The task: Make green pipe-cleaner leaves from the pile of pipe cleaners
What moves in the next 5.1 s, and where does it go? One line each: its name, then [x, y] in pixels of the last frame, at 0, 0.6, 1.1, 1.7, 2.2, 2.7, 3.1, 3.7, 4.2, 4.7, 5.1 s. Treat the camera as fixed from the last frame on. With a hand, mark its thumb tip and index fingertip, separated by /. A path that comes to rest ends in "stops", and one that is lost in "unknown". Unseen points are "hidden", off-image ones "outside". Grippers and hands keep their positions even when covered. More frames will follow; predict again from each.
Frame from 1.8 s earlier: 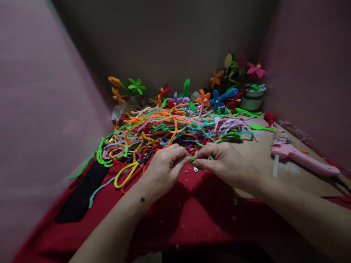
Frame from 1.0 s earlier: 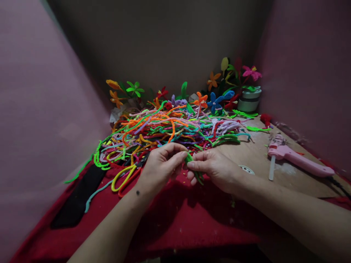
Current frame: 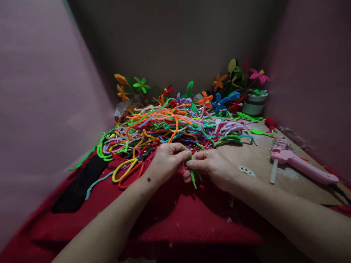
green pipe-cleaner leaf: [191, 164] [197, 150] [199, 148] [196, 156] [201, 150] [200, 156] [200, 156] [201, 153] [200, 155] [198, 153] [197, 152]
left hand: [193, 153]/[189, 159] [196, 151]/[191, 156] [201, 156]/[199, 163] [200, 160]/[195, 169] [195, 159]/[205, 156] [193, 157]/[198, 155] [188, 161]/[196, 162] [199, 171]/[198, 172] [197, 159]/[196, 148] [199, 163]/[191, 162] [199, 160]/[192, 161]
right hand: [185, 163]/[188, 168] [194, 150]/[195, 151] [194, 149]/[198, 150] [196, 145]/[197, 148] [199, 142]/[200, 142] [195, 148]/[195, 149] [193, 151]/[197, 154] [194, 155]/[197, 157] [195, 151]/[198, 153] [194, 150]/[196, 154] [194, 154]/[196, 158]

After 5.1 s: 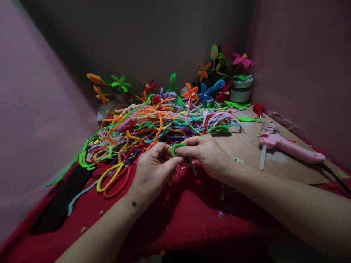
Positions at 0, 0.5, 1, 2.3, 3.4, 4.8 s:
green pipe-cleaner leaf: [180, 150] [178, 149] [180, 153] [179, 150] [169, 146] [172, 147]
left hand: [183, 158]/[176, 159] [183, 157]/[179, 158] [179, 157]/[182, 156] [181, 158]/[185, 159] [164, 151]/[165, 160] [172, 159]/[170, 162]
right hand: [176, 152]/[179, 156] [178, 145]/[178, 151] [179, 144]/[178, 147] [177, 144]/[177, 147] [170, 159]/[175, 165] [177, 152]/[180, 153]

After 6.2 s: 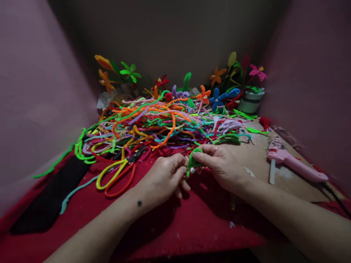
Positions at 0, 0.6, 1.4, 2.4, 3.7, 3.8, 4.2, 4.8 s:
green pipe-cleaner leaf: [192, 159] [194, 162] [194, 167] [193, 163] [188, 166] [189, 166] [190, 170] [190, 167]
left hand: [188, 169]/[189, 173] [190, 170]/[190, 173] [191, 177]/[193, 182] [193, 172]/[192, 176] [189, 171]/[188, 162] [189, 168]/[191, 162] [189, 160]/[186, 167] [189, 156]/[186, 163]
right hand: [194, 153]/[196, 162] [194, 154]/[197, 159] [191, 159]/[194, 163] [192, 157]/[198, 162] [186, 175]/[194, 183] [186, 175]/[193, 183] [187, 176]/[194, 187] [188, 170]/[196, 180]

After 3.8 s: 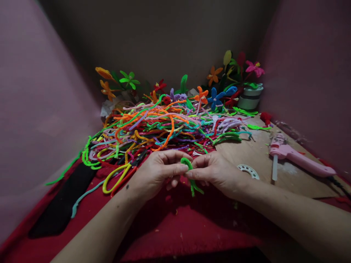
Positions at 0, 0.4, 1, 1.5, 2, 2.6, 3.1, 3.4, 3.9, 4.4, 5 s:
green pipe-cleaner leaf: [188, 167] [189, 171] [189, 167] [189, 167] [190, 157] [191, 160] [188, 157] [189, 157] [184, 152] [181, 150] [191, 156]
left hand: [188, 169]/[190, 163] [188, 161]/[186, 168] [187, 157]/[186, 164] [188, 157]/[184, 167] [190, 159]/[186, 159] [187, 167]/[187, 155] [189, 161]/[185, 166] [192, 163]/[191, 163] [188, 158]/[187, 160] [186, 155]/[181, 161] [191, 160]/[188, 167]
right hand: [186, 176]/[193, 183] [187, 176]/[194, 187] [187, 171]/[196, 180] [187, 173]/[197, 180] [188, 164]/[192, 171] [190, 168]/[194, 171] [192, 171]/[192, 158] [191, 171]/[191, 159] [190, 164]/[192, 174] [186, 176]/[189, 181] [193, 161]/[196, 165]

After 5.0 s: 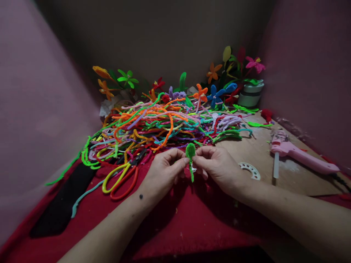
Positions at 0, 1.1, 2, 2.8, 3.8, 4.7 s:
right hand: [193, 160]/[196, 164] [196, 163]/[195, 163] [194, 161]/[195, 162] [190, 164]/[196, 169] [192, 156]/[194, 156] [196, 149]/[200, 158]

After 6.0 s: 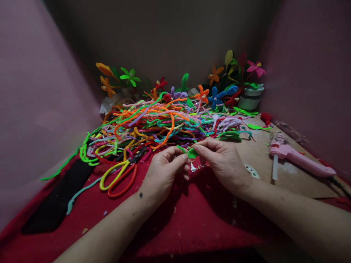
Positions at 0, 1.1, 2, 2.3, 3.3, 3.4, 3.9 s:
left hand: [190, 156]/[189, 159] [189, 156]/[188, 155] [185, 155]/[189, 154] [191, 163]/[190, 172] [189, 163]/[194, 179] [191, 167]/[190, 181] [189, 161]/[192, 172]
right hand: [194, 147]/[192, 152] [190, 153]/[190, 155] [192, 156]/[192, 161] stops

